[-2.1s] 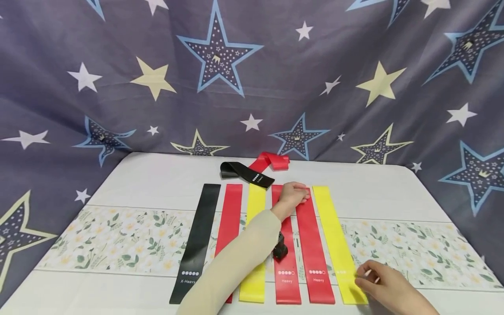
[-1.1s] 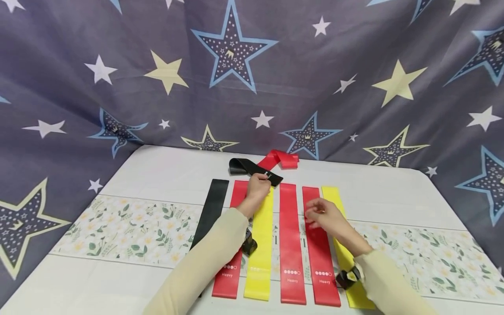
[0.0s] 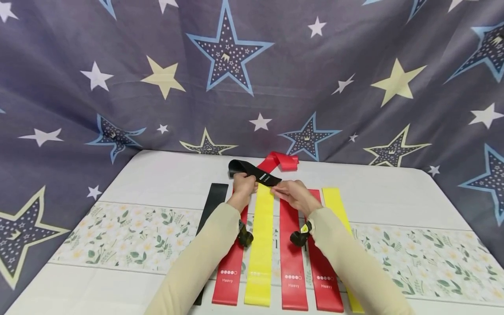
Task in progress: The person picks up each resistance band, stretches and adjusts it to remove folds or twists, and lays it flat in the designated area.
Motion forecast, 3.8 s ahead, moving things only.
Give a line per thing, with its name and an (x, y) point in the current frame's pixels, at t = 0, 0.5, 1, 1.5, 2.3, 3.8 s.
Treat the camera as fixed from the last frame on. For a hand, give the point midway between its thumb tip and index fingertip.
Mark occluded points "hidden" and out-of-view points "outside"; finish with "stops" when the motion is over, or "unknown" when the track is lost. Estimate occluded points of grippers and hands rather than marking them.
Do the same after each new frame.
black resistance band: (250, 169) (250, 167) (252, 165) (253, 171) (255, 193) (288, 221)
left hand: (246, 175) (258, 176) (254, 172) (253, 176) (247, 178) (273, 176)
right hand: (271, 184) (269, 180) (270, 176) (265, 183) (262, 213) (299, 261)

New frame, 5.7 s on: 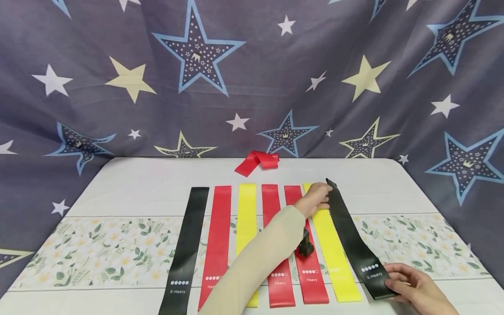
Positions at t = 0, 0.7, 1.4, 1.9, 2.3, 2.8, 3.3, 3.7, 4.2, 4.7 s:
black resistance band: (351, 237) (348, 235) (337, 218) stops
red resistance band: (257, 157) (257, 157) (257, 157) (257, 157) (257, 157) (268, 160) (271, 156) (270, 154) (276, 154) (276, 173)
left hand: (325, 186) (315, 179) (278, 172) (264, 169) (263, 164) (266, 159) (265, 154) (262, 151) (266, 151) (264, 168)

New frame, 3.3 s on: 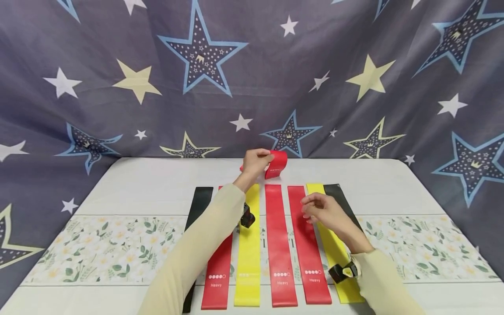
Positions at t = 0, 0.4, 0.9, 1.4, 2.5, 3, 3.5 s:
red resistance band: (274, 156) (274, 154) (280, 154) (279, 173) (277, 184) (287, 194) (303, 219)
left hand: (268, 154) (266, 151) (269, 151) (268, 168) (269, 222) (278, 241) (299, 267)
right hand: (298, 204) (287, 183) (274, 175) (275, 181) (279, 178) (287, 171) (301, 174)

